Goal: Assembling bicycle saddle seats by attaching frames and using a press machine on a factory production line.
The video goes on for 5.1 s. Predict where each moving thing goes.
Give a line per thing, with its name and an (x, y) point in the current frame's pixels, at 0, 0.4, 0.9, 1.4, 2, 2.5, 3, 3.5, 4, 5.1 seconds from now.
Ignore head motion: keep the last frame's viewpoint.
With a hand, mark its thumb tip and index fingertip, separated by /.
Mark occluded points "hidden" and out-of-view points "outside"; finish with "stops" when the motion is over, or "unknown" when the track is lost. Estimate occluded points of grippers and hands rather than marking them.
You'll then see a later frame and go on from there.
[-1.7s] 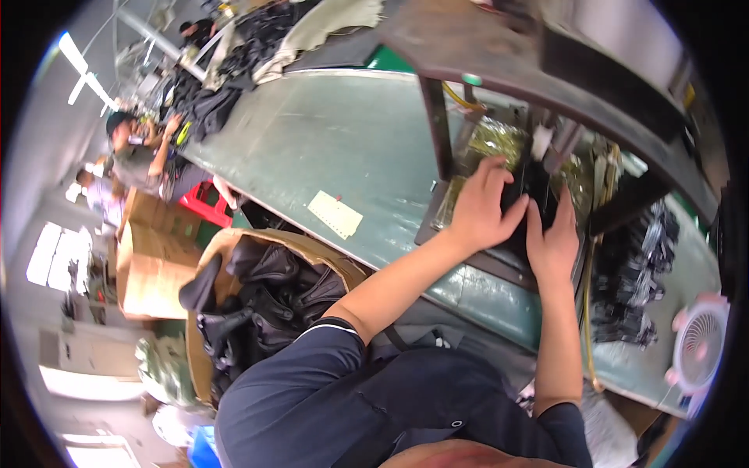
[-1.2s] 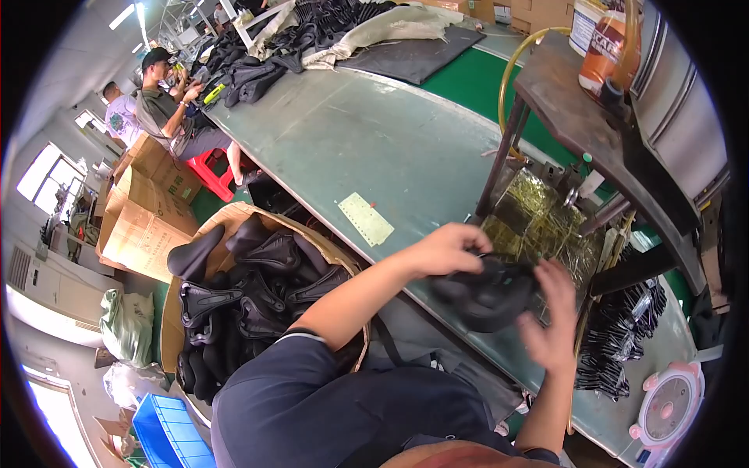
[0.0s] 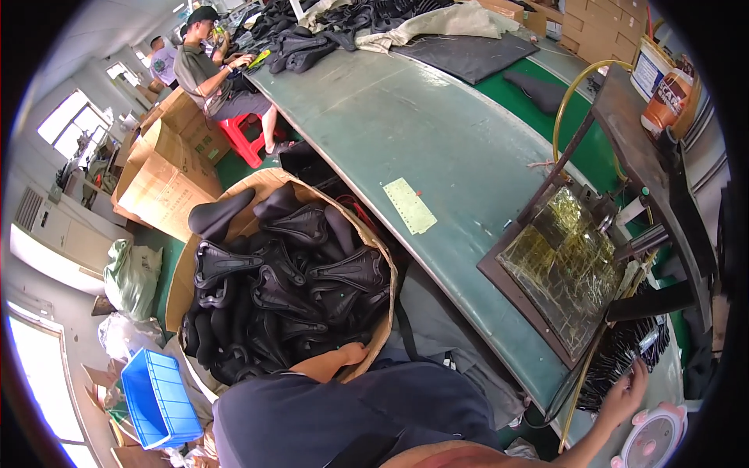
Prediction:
black bicycle saddle: hidden (331, 307) (308, 288) (339, 279) (537, 319) (518, 303) (517, 298) (514, 291) (517, 303) (535, 326)
clear plastic wrap strip: hidden hidden hidden (612, 408) (610, 399) (625, 404) outside outside hidden hidden
left hand: (371, 350)/(362, 349) (324, 316)/(321, 304) (299, 303)/(296, 301) (334, 285)/(346, 266) (538, 322)/(561, 313) (520, 272)/(541, 249) (523, 266)/(539, 242) (527, 266)/(541, 239) (520, 275)/(541, 248) (536, 302)/(553, 279)
right hand: (626, 382)/(634, 366) (613, 418)/(625, 394) (608, 433)/(622, 405) (606, 430)/(614, 416) (619, 401)/(621, 397) (625, 401)/(625, 402) unknown

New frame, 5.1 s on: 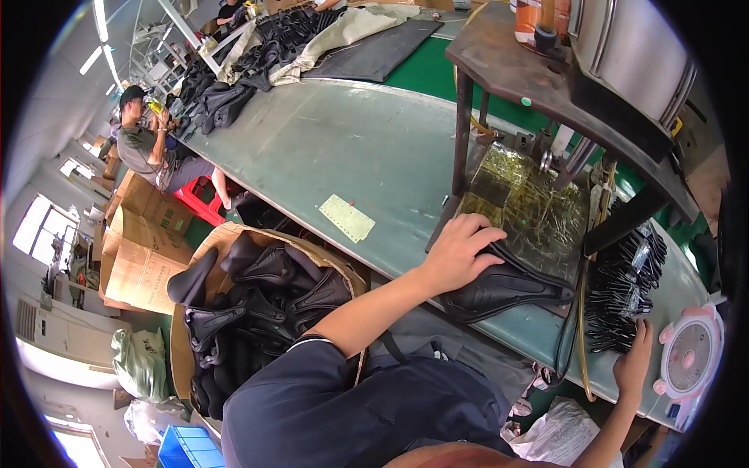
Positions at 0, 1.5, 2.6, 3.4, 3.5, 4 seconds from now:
black bicycle saddle: (501, 287) (502, 287) (500, 283) (525, 217) (532, 218) (550, 315)
black metal saddle rail: hidden (530, 310) (509, 290) (535, 195) (543, 206) (565, 283)
left hand: (494, 263)/(501, 234) (494, 239)/(494, 228) (487, 247)/(495, 235) (517, 211)/(510, 206) (514, 216)/(506, 192) (527, 243)/(533, 245)
right hand: (631, 356)/(639, 321) (538, 326)/(550, 301) (513, 283)/(515, 273) (530, 216)/(555, 204) (533, 220)/(566, 208) (554, 312)/(578, 277)

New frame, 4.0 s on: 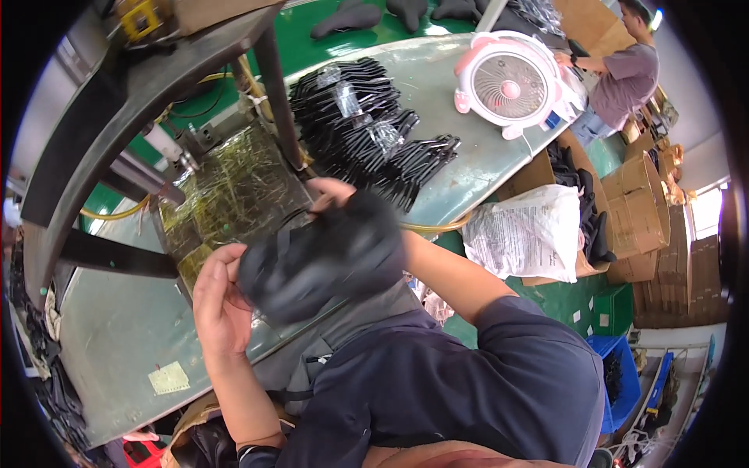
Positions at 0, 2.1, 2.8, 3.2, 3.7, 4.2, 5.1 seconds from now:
large cardboard box of saddles: (211, 435) (211, 435) outside outside outside outside outside

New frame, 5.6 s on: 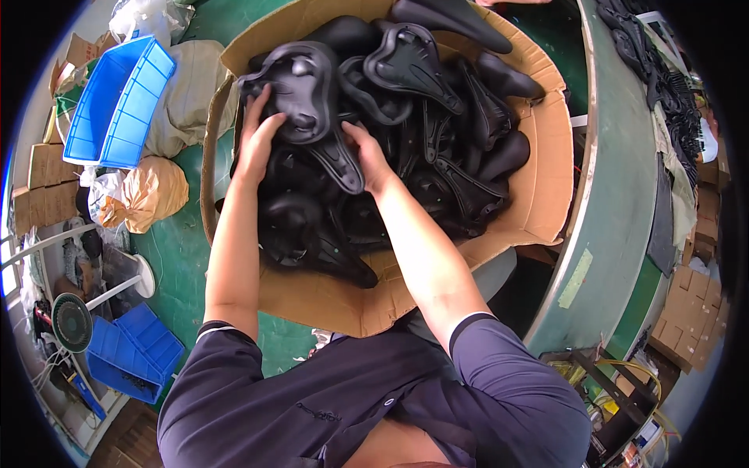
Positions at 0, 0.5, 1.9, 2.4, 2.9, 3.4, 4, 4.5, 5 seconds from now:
bunch of black saddle shells: (304, 108) (354, 110) (594, 310) stops
bunch of black saddle shells: hidden hidden hidden (632, 381) (623, 192) (494, 88) (468, 102) (459, 113) (445, 120)
left hand: (278, 115)/(271, 87) (342, 116)/(328, 81) (615, 220)/(620, 211) (292, 78)/(283, 83) (361, 17)/(348, 37) (369, 24)/(374, 34) (382, 98)/(356, 72) (357, 94)/(375, 102) (351, 114)/(371, 113)
right hand: (350, 121)/(331, 125) (390, 129)/(359, 127) outside outside (514, 143)/(517, 140) (484, 81)/(510, 73) (489, 114)/(495, 115) (476, 117)/(469, 128) (446, 117)/(417, 127)

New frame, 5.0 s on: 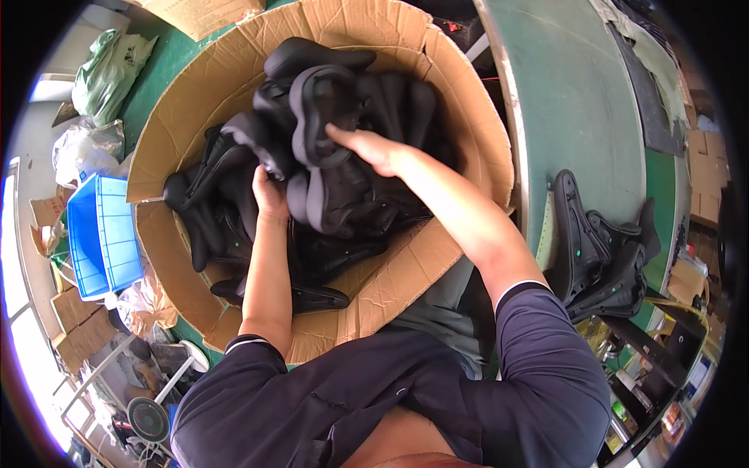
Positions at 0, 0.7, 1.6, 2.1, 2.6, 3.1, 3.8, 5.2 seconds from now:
bunch of black saddle shells: (310, 140) (648, 236) (610, 208) stops
narrow black saddle shell: hidden hidden hidden (692, 200) (643, 138) (643, 138) (643, 138) hidden
black saddle shell: hidden hidden (670, 136) (670, 136) (670, 136) (656, 108) (660, 119) hidden
left hand: (259, 162)/(281, 147) (453, 11)/outside (536, 22)/(525, 34) (506, 54)/(484, 37) (540, 79)/(526, 59) (552, 88)/(538, 74) (544, 77)/(521, 60) (305, 225)/(303, 203)
right hand: (327, 125)/(315, 146) (657, 190)/(610, 136) (673, 206)/(668, 211) (678, 208)/(678, 206) (640, 98)/(632, 96) (655, 118)/(662, 125) (668, 140)/(663, 151) (386, 187)/(383, 179)

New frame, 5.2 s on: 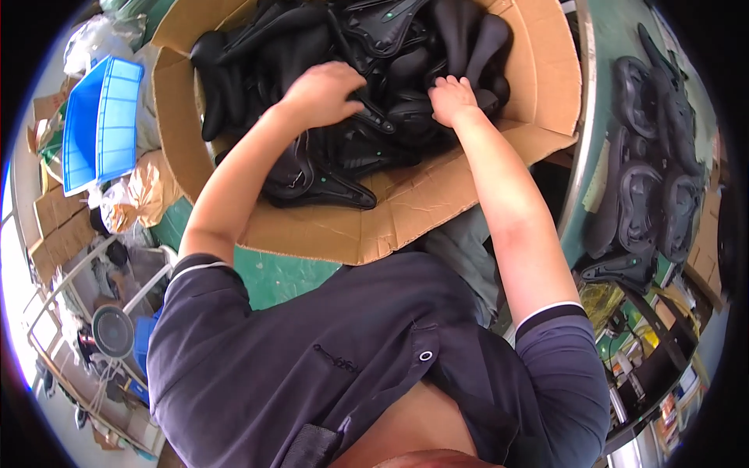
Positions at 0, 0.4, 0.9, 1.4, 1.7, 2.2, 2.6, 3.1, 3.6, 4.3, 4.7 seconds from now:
bunch of black saddle shells: (339, 146) (309, 149) (305, 154) (339, 151) (356, 124) hidden (690, 173) (667, 151) (681, 175) (667, 223) (667, 223)
black saddle shell: hidden hidden hidden hidden hidden hidden hidden (673, 227) (632, 236) (551, 276) (537, 362)
left hand: (350, 105)/(353, 83) (224, 154)/(235, 165) (238, 130)/(269, 137) (277, 117)/(304, 126) (270, 79)/(298, 81) unknown
right hand: (437, 98)/(434, 92) (336, 114)/(348, 118) (330, 112)/(324, 130) (328, 114)/(311, 127) (413, 63)/(374, 47) unknown

